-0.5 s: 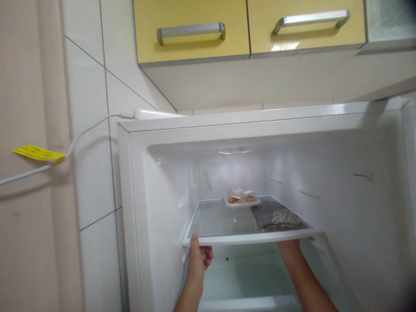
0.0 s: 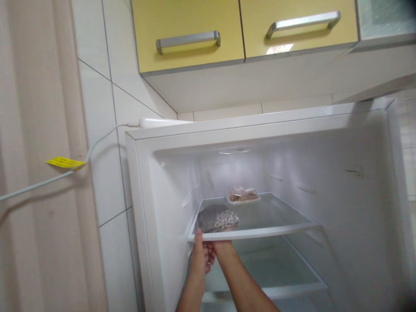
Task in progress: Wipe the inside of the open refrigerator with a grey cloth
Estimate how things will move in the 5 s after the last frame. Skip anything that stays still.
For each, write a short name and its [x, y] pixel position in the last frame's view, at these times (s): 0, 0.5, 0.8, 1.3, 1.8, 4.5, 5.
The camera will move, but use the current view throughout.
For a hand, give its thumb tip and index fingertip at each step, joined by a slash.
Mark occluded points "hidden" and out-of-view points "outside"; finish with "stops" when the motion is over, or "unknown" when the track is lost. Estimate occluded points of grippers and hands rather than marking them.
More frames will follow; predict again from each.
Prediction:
grey patterned cloth: hidden [251, 225] [297, 236] [225, 244] hidden [330, 221] [292, 210]
left hand: [199, 229]/[210, 249] [199, 227]/[210, 246] [199, 228]/[210, 245] [200, 231]/[212, 237] [199, 231]/[208, 243] [198, 230]/[209, 240] [198, 231]/[209, 239]

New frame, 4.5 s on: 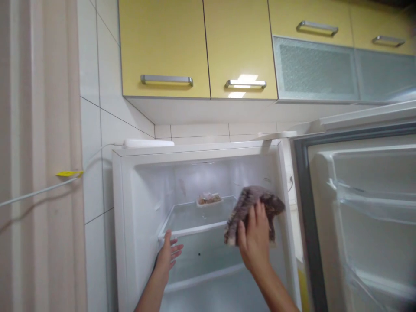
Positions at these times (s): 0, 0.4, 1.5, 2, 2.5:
grey patterned cloth: [254, 211] [243, 209] [233, 199] [215, 220] hidden
right hand: [244, 224]/[247, 207] [229, 213]/[233, 210] [222, 204]/[225, 201] [202, 228]/[204, 220] unknown

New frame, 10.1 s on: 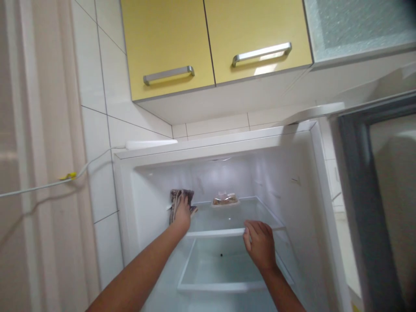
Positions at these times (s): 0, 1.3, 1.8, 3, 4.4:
grey patterned cloth: [182, 204] [186, 199] [188, 198] [174, 181] [142, 203]
left hand: [196, 214]/[196, 207] [200, 206]/[199, 201] [198, 205]/[196, 204] [183, 190]/[184, 180] [156, 211]/[163, 201]

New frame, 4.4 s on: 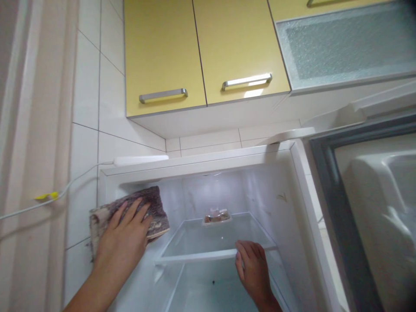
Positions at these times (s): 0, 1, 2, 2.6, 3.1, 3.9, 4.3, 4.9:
grey patterned cloth: [129, 222] [178, 196] [147, 240] [166, 219] [188, 192] [194, 196] stops
left hand: [143, 231]/[152, 220] [185, 203]/[185, 202] [151, 262]/[164, 255] [177, 222]/[181, 221] [190, 192]/[186, 184] [202, 196]/[198, 185] [200, 195]/[190, 190] [196, 196]/[195, 192]

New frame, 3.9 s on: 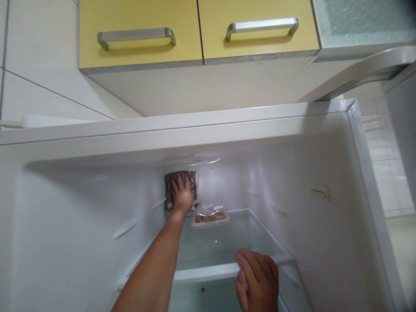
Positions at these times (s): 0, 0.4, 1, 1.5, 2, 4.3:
grey patterned cloth: [181, 190] [180, 188] [180, 189] [197, 181] [220, 176] [230, 193]
left hand: [192, 191]/[187, 176] [189, 188]/[177, 183] [184, 190]/[183, 185] [200, 185]/[203, 179] [226, 182]/[230, 177] [195, 228]/[200, 213]
right hand: [243, 273]/[235, 258] [244, 272]/[235, 258] [243, 272]/[234, 258] [243, 272]/[234, 258] [245, 272]/[235, 258] [227, 195]/[225, 192]

